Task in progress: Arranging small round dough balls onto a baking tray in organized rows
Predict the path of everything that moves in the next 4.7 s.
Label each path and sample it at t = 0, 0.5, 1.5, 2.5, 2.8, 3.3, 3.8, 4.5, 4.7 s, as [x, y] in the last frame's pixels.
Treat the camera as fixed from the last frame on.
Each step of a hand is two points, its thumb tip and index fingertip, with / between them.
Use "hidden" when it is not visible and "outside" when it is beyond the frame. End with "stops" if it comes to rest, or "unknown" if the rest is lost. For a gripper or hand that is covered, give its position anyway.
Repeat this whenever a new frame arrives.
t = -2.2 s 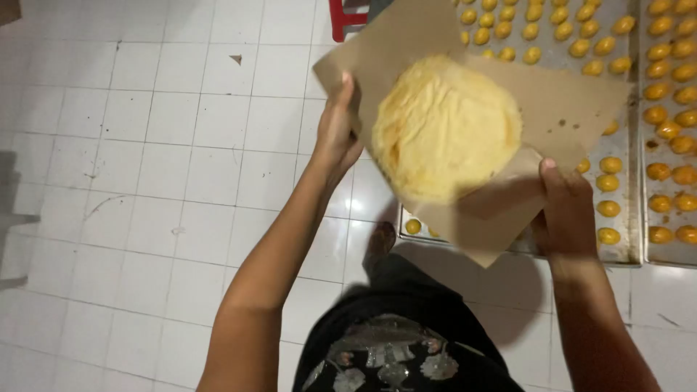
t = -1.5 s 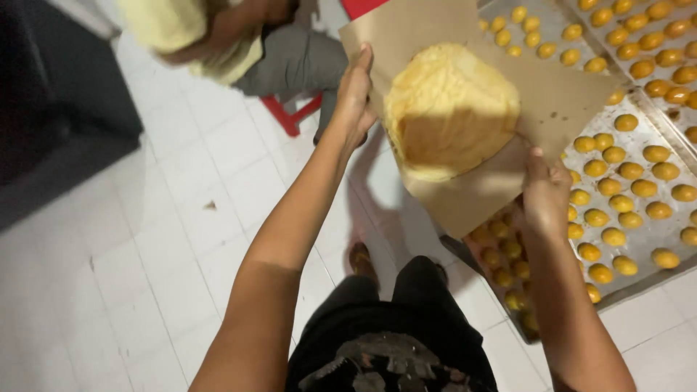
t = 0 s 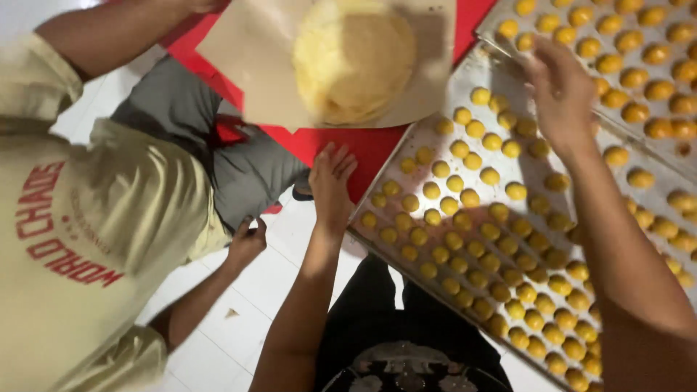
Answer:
left hand: [323, 157]/[334, 146] [372, 187]/[367, 177] [327, 257]/[324, 250] [326, 276]/[328, 276] [328, 282]/[330, 280] [330, 283]/[330, 280] [335, 282]/[335, 280] [337, 286]/[336, 282] [332, 288]/[332, 285]
right hand: [539, 67]/[542, 45] [689, 328]/[692, 328] [524, 205]/[530, 187] [496, 184]/[503, 171] [499, 187]/[507, 174] [521, 167]/[518, 163] [514, 161]/[504, 155] [493, 170]/[486, 162] [477, 160]/[469, 159]

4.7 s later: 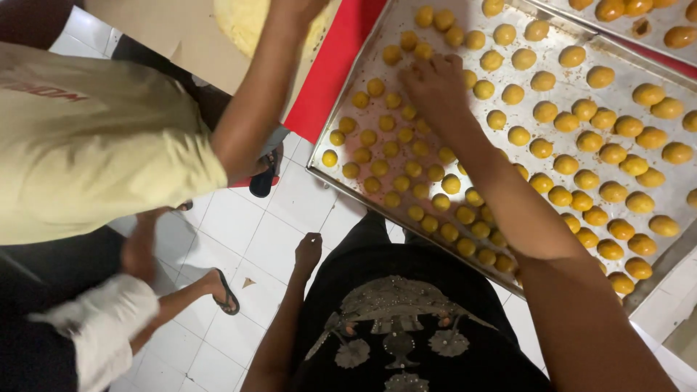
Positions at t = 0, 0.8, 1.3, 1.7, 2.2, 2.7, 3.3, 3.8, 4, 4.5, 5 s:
left hand: [319, 236]/[320, 235] [320, 242]/[321, 240] [320, 243]/[322, 242] [321, 241]/[323, 240] [322, 246]/[323, 245] [332, 243]/[333, 241] [347, 244]/[348, 242] [348, 228]/[348, 228] [344, 227]/[345, 227] [371, 241]/[371, 239] [382, 254]/[381, 252]
right hand: [423, 79]/[412, 77] [422, 47]/[412, 38] [408, 71]/[401, 59] [413, 55]/[409, 37] [430, 8]/outside [452, 13]/[456, 11] [474, 58]/[469, 53] [532, 128]/[538, 118] [541, 145]/[540, 131] [584, 184]/[579, 169] [595, 182]/[594, 171]

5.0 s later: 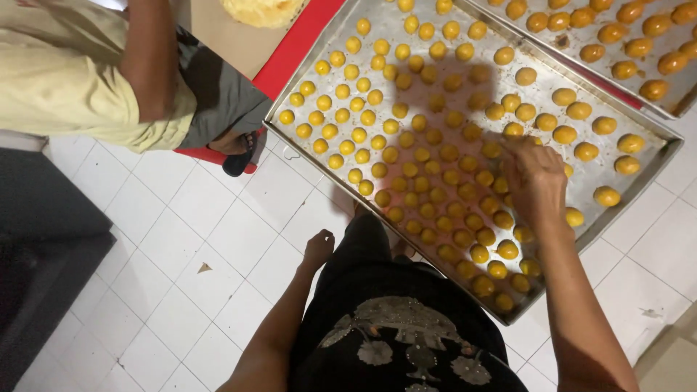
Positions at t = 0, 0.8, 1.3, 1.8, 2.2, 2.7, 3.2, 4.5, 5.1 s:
left hand: [332, 236]/[332, 236] [337, 244]/[336, 242] [332, 245]/[330, 244] [324, 241]/[325, 240] [312, 245]/[314, 246] [307, 241]/[310, 241] [309, 240]/[311, 240] [312, 236]/[314, 236] [325, 243]/[324, 242]
right hand: [507, 155]/[505, 143] [497, 152]/[497, 144] [484, 133]/[486, 125] [436, 42]/[433, 37] [420, 27]/[428, 28] outside [387, 8]/outside [425, 34]/[421, 20] [434, 107]/[433, 97]

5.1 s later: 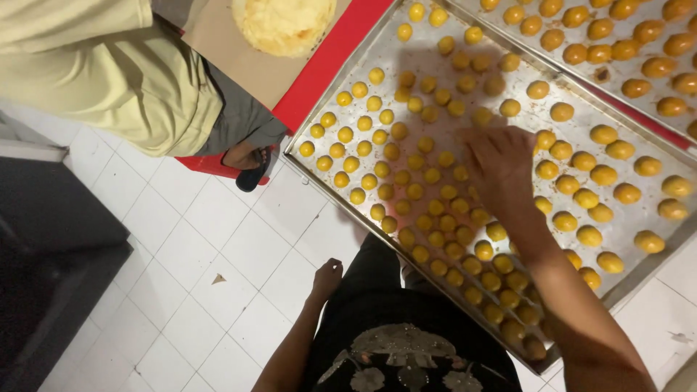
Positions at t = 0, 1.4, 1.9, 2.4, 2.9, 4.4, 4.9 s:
right hand: [465, 145]/[464, 136] [459, 118]/[445, 101] [471, 123]/[458, 106] [438, 115]/[426, 98] [442, 111]/[431, 95] [445, 109]/[433, 98] [444, 104]/[438, 100]

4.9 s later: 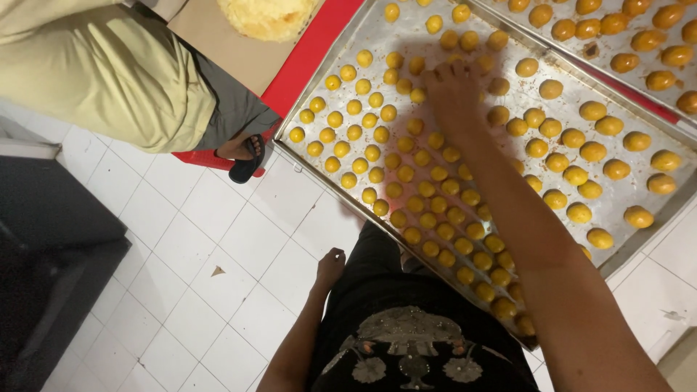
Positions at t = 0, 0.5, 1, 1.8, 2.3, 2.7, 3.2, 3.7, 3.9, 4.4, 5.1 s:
right hand: [437, 82]/[431, 78] [441, 82]/[435, 77] [444, 83]/[441, 79] stops

